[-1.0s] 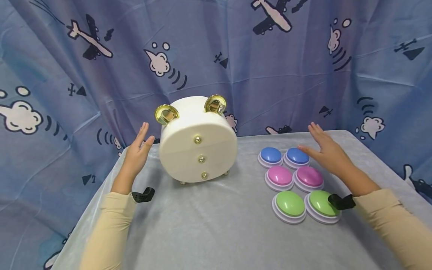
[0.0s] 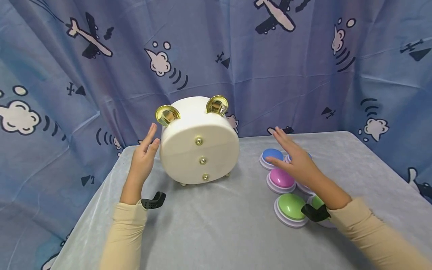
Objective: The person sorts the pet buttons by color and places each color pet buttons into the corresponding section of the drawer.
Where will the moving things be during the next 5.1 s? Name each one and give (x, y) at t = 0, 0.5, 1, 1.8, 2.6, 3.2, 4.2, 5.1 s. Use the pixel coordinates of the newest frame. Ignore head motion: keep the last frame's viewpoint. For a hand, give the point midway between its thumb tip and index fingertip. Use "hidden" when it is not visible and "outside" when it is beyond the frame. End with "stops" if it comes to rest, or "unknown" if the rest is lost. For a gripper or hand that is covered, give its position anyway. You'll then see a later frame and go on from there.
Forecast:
right hand: (275, 144) (259, 148) (247, 151) (235, 153) (217, 153) (210, 149) (207, 142) (207, 145)

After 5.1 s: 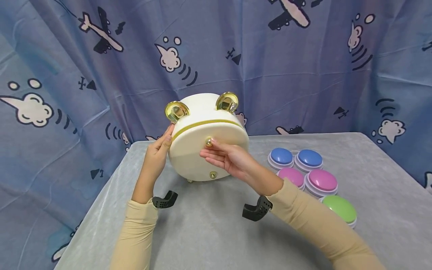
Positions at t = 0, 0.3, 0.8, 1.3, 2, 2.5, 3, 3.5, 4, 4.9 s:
cream top drawer with gold knob: (209, 137) (209, 139) (210, 143) (212, 147) (213, 152) (214, 156) stops
right hand: (217, 143) (217, 145) (218, 152) (220, 157) (220, 166) (222, 172) (223, 175) (221, 181) (246, 188) (288, 141)

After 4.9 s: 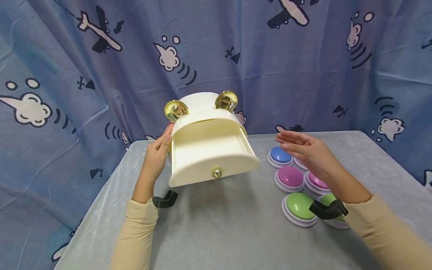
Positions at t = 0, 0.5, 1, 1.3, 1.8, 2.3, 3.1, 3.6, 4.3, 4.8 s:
blue pet button: (280, 156) (280, 156) (280, 156) (280, 156) (280, 156) (280, 156) (280, 156) (278, 147) (266, 133) (256, 126)
right hand: (287, 139) (290, 137) (289, 142) (288, 147) (287, 152) (287, 154) (285, 155) (285, 146) (275, 132) (270, 125)

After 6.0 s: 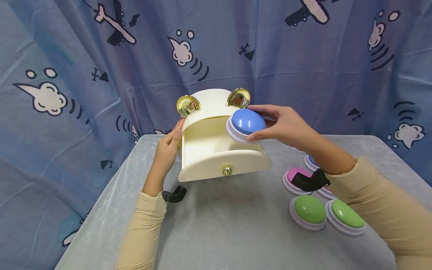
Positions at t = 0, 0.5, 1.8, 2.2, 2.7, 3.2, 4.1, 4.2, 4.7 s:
blue pet button: (246, 124) (227, 130) (206, 142) stops
right hand: (254, 124) (236, 128) (215, 139) (214, 142) (213, 142) (217, 139) (288, 121) (293, 120) (313, 123)

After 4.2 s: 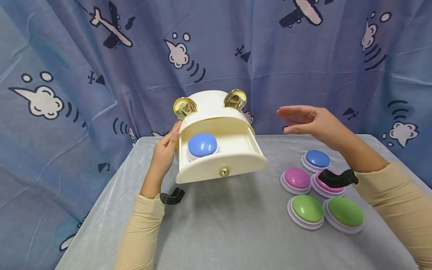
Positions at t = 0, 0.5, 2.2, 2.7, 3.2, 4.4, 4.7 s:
blue pet button: (317, 160) (317, 160) (317, 160) (317, 160) (314, 159) (315, 158) (316, 147)
right hand: (288, 121) (309, 123) unknown

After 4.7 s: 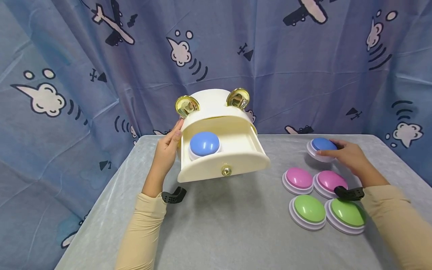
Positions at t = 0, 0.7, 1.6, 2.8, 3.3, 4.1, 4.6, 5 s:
blue pet button: (322, 148) (295, 134) (278, 126) (247, 132) (239, 135) stops
right hand: (331, 144) (303, 131) (286, 123) (253, 129) (246, 133) (245, 134) stops

